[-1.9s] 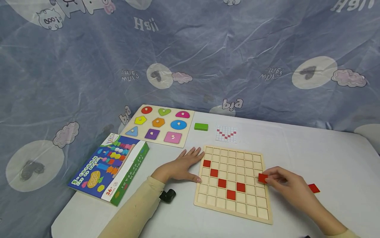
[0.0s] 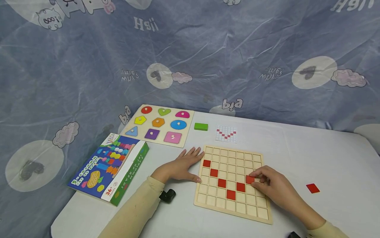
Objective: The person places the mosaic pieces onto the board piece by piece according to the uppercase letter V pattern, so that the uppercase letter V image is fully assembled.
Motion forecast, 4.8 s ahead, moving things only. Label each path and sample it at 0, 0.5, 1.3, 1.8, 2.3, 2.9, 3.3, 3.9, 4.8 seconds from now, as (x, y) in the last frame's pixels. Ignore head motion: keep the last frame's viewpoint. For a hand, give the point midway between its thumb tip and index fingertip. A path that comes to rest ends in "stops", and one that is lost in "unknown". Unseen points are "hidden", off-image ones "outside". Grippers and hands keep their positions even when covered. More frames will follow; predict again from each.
right hand: (255, 181) (254, 181) (254, 181) (256, 180) (263, 180) (281, 178) (299, 180) (312, 183) (312, 184)

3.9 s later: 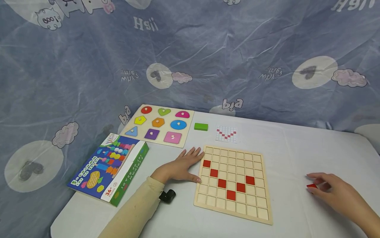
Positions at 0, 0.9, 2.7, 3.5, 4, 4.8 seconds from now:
red square mosaic tile: (312, 187) (312, 187) (303, 180) (291, 177) (283, 176) (268, 175)
right hand: (313, 183) (312, 185) (308, 178) (296, 175) (288, 174) (272, 172)

